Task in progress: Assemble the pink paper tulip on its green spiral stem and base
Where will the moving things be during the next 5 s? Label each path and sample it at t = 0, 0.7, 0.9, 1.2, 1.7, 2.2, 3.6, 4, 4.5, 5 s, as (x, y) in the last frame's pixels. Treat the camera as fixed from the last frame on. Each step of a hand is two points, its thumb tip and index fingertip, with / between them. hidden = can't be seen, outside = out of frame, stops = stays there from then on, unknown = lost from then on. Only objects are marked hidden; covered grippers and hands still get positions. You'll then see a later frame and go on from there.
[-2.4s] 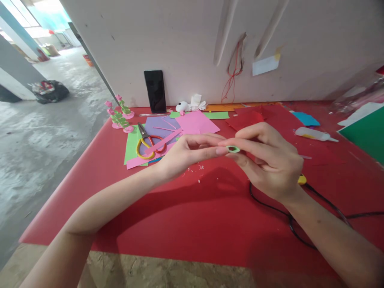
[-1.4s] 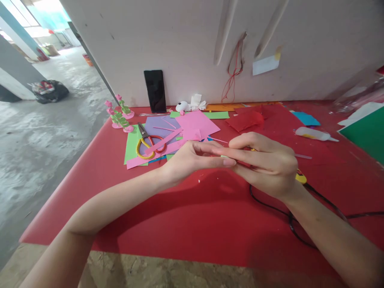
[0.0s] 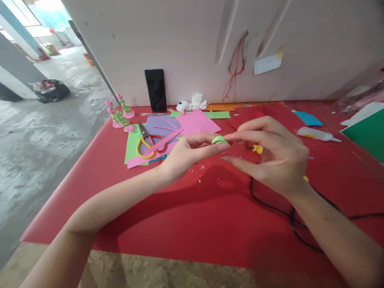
green paper spiral: (219, 141) (221, 144) (222, 144) (227, 143) (228, 143) (223, 145) (241, 138) (229, 151) (233, 135) (252, 109)
left hand: (228, 143)/(230, 149) (228, 145)/(228, 147) (230, 146)/(232, 140) (224, 130)/(234, 137) (227, 142)/(230, 134) (224, 147)/(229, 136) (222, 148)/(224, 137) (224, 129)/(241, 147) (228, 145)/(223, 133) (200, 134)/(201, 140)
right hand: (224, 148)/(222, 141) (221, 153)/(221, 135) (221, 151)/(221, 136) (224, 147)/(223, 137) (224, 152)/(227, 128) (229, 149)/(229, 136) (262, 127)/(263, 133) (240, 144)/(242, 147) (266, 126)/(267, 131) (306, 102)/(311, 104)

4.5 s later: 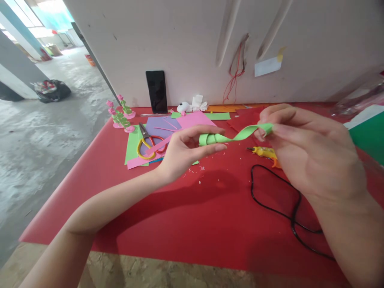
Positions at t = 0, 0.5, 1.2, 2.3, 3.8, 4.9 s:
green paper spiral: (234, 137) (252, 111) (218, 165) (250, 118) (295, 126) (238, 147)
left hand: (229, 147)/(224, 134) (201, 135)/(201, 141) (234, 140)/(239, 170) (204, 135)/(209, 127) (185, 134)/(195, 123) (222, 136)/(234, 136)
right hand: (266, 128)/(267, 133) (306, 104)/(312, 107) (235, 149)/(237, 154) (298, 112)/(304, 106) (348, 96)/(338, 102) (257, 133)/(260, 138)

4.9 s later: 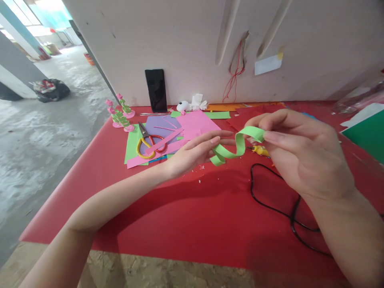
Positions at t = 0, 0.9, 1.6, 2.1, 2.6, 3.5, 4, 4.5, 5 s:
green paper spiral: (238, 146) (217, 162) (233, 158) (230, 156) (226, 160) (222, 153) (225, 149) (230, 150) (231, 142)
left hand: (221, 134)/(234, 135) (226, 134)/(245, 149) (225, 147)/(239, 134) (231, 154)/(237, 137) (230, 144)/(237, 140) (224, 138)/(234, 136) (220, 159)/(233, 135) (222, 169)/(235, 146) (202, 144)/(207, 126)
right hand: (257, 131)/(260, 136) (237, 145)/(245, 148) (239, 139)/(244, 137) (246, 133)/(243, 141) (238, 140)/(239, 148) (233, 143)/(235, 144) (237, 137)/(236, 139) (240, 132)/(238, 135) (242, 127)/(239, 129)

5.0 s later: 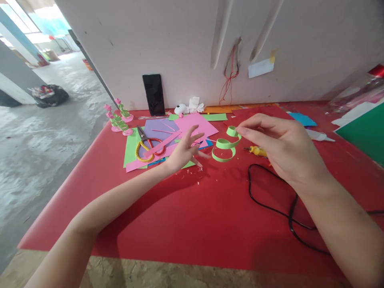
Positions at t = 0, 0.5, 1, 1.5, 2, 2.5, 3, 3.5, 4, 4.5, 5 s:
green paper spiral: (226, 144) (211, 118) stops
short green paper strip: (178, 141) (178, 141) (178, 141) (178, 141) (178, 141) (178, 141) (176, 141) (180, 129) (198, 129) (206, 163) (219, 171)
left hand: (199, 146)/(204, 129) (197, 208)/(208, 225) (197, 210)/(207, 227) (197, 209)/(207, 226) (197, 213)/(206, 228) (197, 212)/(206, 228) (197, 213)/(206, 228) (197, 214)/(206, 228) (195, 197)/(205, 210) (209, 158)/(216, 165) (232, 167)/(233, 166)
right hand: (236, 129)/(233, 132) (218, 109)/(215, 111) (224, 103)/(220, 107) (220, 134)/(219, 142) (207, 142)/(213, 139) (197, 136)/(190, 137) (176, 144)/(179, 141) (181, 122)/(180, 128) (208, 119)/(214, 124) (215, 153)/(221, 158) (238, 153)/(239, 156)

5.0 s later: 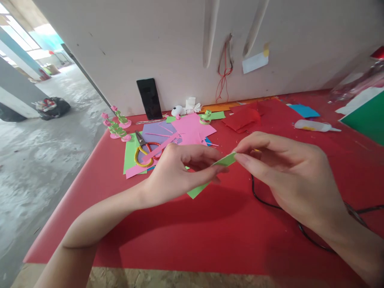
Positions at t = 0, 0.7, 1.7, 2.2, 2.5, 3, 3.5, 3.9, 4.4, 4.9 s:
short green paper strip: (212, 174) (220, 181) (244, 172) (213, 191) (223, 179) (240, 165) (244, 165) (228, 164) (227, 167) (237, 163)
left hand: (228, 168)/(228, 167) (237, 168)/(241, 168) (241, 174)/(244, 177) (236, 172)/(242, 176) (227, 161)/(241, 164) (235, 158)/(239, 161) (239, 170)/(241, 167) (229, 154)/(239, 160) (234, 155)/(237, 171) (232, 167)/(235, 166)
right hand: (232, 153)/(233, 156) (238, 161)/(243, 166) (240, 169)/(245, 170) (233, 164)/(237, 167) (242, 159)/(246, 166) (239, 160)/(245, 162) (238, 162)/(245, 166) (240, 152)/(244, 158) (235, 158)/(240, 155) (233, 164)/(239, 163)

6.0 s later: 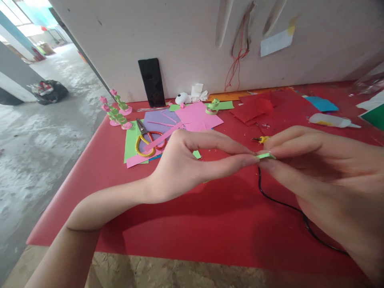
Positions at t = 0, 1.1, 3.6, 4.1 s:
short green paper strip: (264, 157) (260, 159) (256, 164) (257, 161)
left hand: (270, 162)/(266, 170) (261, 163)/(252, 171) (257, 173)/(262, 184) (249, 163)/(256, 168)

